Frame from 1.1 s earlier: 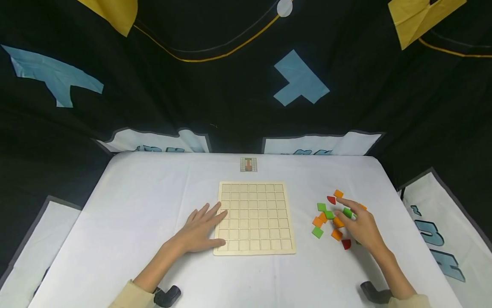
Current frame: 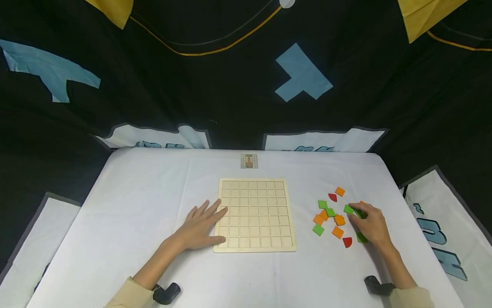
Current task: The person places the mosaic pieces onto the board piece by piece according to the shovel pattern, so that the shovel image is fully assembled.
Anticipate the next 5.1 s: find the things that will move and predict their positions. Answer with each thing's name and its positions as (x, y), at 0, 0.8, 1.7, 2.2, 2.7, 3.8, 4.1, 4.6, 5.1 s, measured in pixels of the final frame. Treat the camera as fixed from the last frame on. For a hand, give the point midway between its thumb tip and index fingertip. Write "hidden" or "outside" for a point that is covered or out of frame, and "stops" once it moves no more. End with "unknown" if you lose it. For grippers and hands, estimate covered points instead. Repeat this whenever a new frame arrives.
green square tile: (348, 210) (341, 201) (296, 189) (275, 184) (265, 183) stops
right hand: (343, 209) (335, 201) (289, 188) (269, 184) (259, 182) stops

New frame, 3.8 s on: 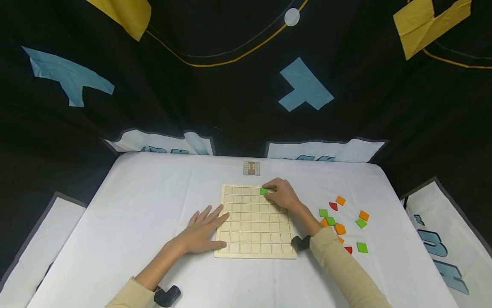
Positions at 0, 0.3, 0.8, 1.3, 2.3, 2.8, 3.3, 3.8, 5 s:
right hand: (257, 190) (257, 190) (258, 190) (258, 190) (288, 192) (312, 205) (316, 212) (316, 211) (310, 208)

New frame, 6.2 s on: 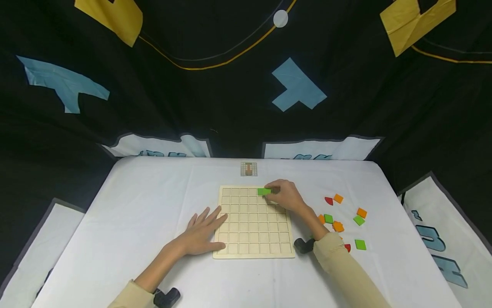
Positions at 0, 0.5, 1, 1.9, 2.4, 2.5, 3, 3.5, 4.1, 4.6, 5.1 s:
green square tile: (267, 191) (257, 189) (254, 191) stops
right hand: (260, 191) (249, 189) (247, 191) (246, 192) (246, 191) (246, 191) (251, 186) (271, 189) (309, 203) (319, 214) (320, 217)

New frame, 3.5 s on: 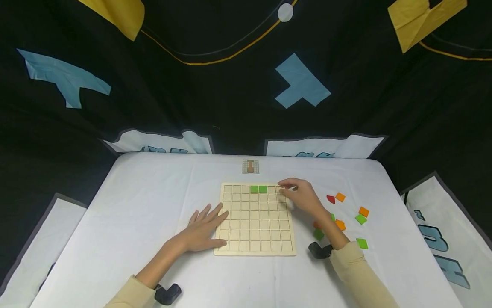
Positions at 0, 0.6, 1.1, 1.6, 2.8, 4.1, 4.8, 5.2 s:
green square tile: (332, 216) (332, 216) (330, 216) (331, 216) (311, 201) (265, 184) (251, 186) (248, 188)
right hand: (273, 187) (311, 201) (321, 212) (322, 215) (300, 200) (257, 183) (242, 186) (239, 188)

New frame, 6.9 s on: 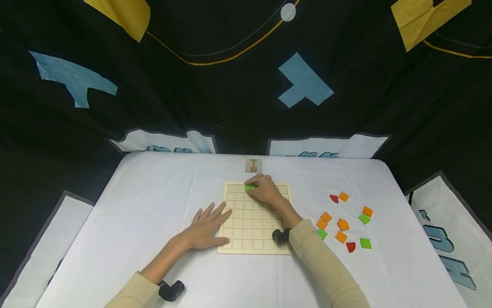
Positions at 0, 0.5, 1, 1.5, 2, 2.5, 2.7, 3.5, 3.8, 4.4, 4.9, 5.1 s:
right hand: (240, 187) (241, 187) (241, 187) (242, 186) (256, 184) (289, 181) (302, 184) (342, 199) (344, 199) (340, 197) stops

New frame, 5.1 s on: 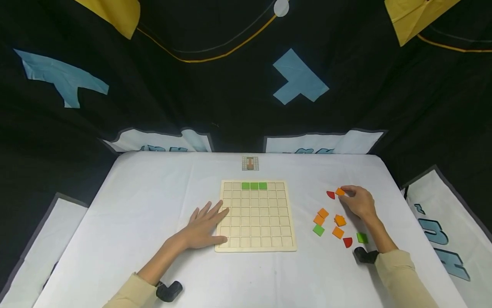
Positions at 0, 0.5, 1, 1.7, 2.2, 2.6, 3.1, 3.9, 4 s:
orange square tile: (340, 192) (334, 187) (307, 182) (278, 183) (264, 189) (258, 192) stops
right hand: (334, 192) (327, 187) (301, 182) (272, 182) (257, 188) (253, 190) (250, 193) stops

